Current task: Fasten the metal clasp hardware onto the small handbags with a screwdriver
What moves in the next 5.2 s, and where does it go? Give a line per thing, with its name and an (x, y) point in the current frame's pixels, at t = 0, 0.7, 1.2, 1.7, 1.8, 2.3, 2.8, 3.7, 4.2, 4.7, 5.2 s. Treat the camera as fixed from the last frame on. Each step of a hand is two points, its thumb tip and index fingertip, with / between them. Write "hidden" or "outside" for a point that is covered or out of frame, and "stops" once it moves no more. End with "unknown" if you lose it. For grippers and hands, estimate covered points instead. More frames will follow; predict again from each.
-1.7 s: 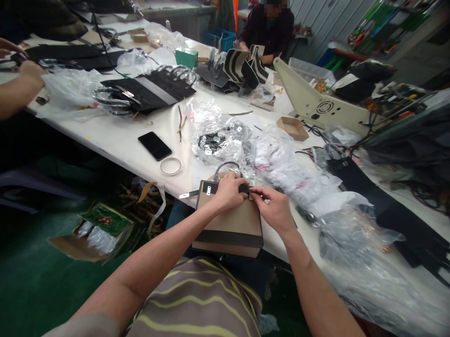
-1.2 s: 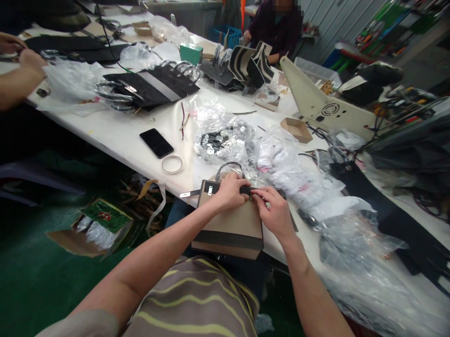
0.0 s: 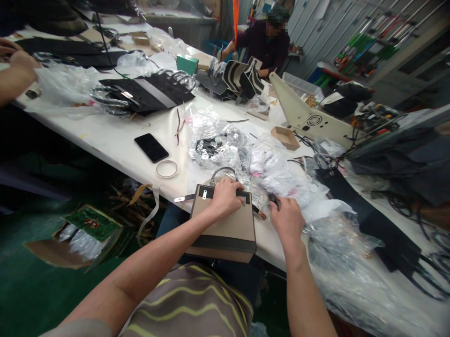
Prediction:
small tan handbag with dark trim: (225, 225) (225, 223) (223, 224) (223, 222) (223, 224) (224, 220) (222, 220) (223, 220) (222, 221) (222, 220) (218, 218)
dark flat metal hand tool: (280, 208) (302, 214) (257, 194) (249, 192) (252, 190) (251, 188) (250, 192) (251, 183) (249, 191) (250, 194) (252, 194)
left hand: (242, 199)/(243, 191) (240, 199)/(242, 193) (242, 198)/(243, 194) (242, 197)/(241, 195) (240, 198)/(242, 195) (238, 198)/(242, 193) (240, 198)/(242, 194) (238, 198)/(242, 188) (238, 197)/(242, 189) (237, 197)/(241, 192) (214, 180)/(219, 176)
right hand: (271, 198)/(273, 197) (306, 192)/(302, 213) (262, 174)/(261, 193) (253, 173)/(253, 194) (261, 171)/(259, 193) (246, 156)/(254, 176) (257, 171)/(254, 192) (255, 155)/(260, 177) (253, 167)/(255, 189) (257, 171)/(256, 194) (259, 175)/(256, 197)

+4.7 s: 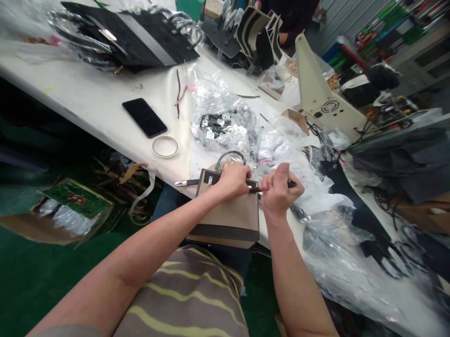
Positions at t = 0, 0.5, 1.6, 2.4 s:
dark flat metal hand tool: (271, 187) (274, 188) (218, 173) (220, 170)
left hand: (244, 185)/(249, 179) (225, 165)/(231, 161) (205, 180)/(208, 173) (205, 182)/(207, 171)
right hand: (285, 161)/(274, 186) (286, 166)/(274, 189) (223, 145)/(220, 173) (222, 127)/(225, 155)

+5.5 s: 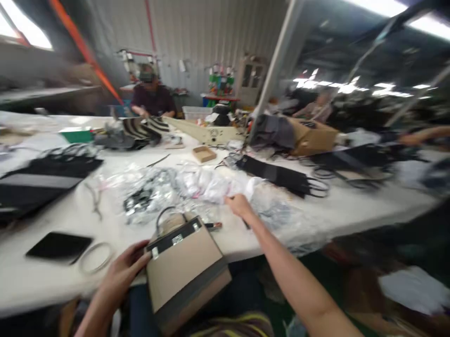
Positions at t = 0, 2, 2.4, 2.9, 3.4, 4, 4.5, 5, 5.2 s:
small tan handbag with dark trim: (184, 268) hidden (169, 283) (169, 283) (169, 283) (169, 283) (175, 273) (172, 276) (170, 277)
dark flat metal hand tool: (241, 215) (223, 225) stops
strip of beige masking tape: hidden outside outside (85, 308) (101, 306) (165, 269) (164, 250) (163, 253) (158, 255)
left hand: (151, 251)/(147, 244) outside/(61, 336) (50, 336)/(75, 335) (84, 329)/outside (127, 311)/(78, 292) (162, 271)/(156, 299) (158, 255)/(153, 269) stops

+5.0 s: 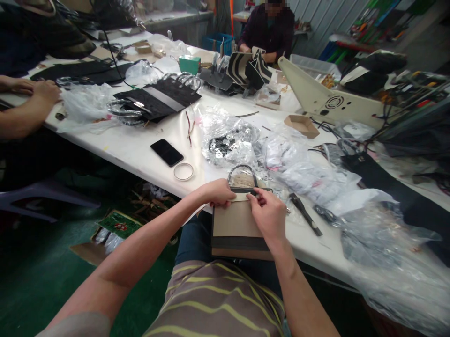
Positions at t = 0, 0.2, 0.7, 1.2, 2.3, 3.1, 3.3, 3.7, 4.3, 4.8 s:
strip of beige masking tape: (238, 198) (233, 196) (194, 166) (224, 204) (222, 206) (223, 209) (247, 228) (246, 218) (266, 214) (267, 213)
left hand: (233, 198)/(228, 205) (235, 200)/(228, 206) (209, 166)/(210, 178) (224, 210)/(224, 222) (229, 205)/(230, 218) (227, 216)/(232, 225) (242, 232)/(246, 250) (246, 227)/(245, 243) (278, 213)/(277, 229) (270, 210)/(278, 216)
right hand: (248, 193)/(249, 195) (241, 195)/(240, 197) (241, 198)/(238, 196) (247, 203)/(247, 188) (225, 191)/(223, 194) (224, 197)/(223, 204) (222, 197)/(223, 203) (249, 222)/(244, 212) (274, 206)/(269, 206) (267, 195)/(263, 198)

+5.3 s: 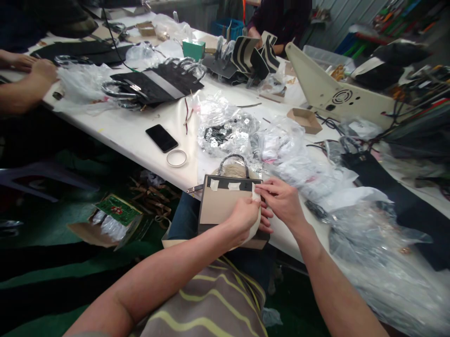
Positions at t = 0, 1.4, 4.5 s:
strip of beige masking tape: (256, 206) (187, 189) hidden
left hand: (259, 200)/(266, 204) (197, 194)/(193, 199) unknown
right hand: (259, 185)/(256, 184) (248, 207)/(256, 203) (253, 209)/(252, 202)

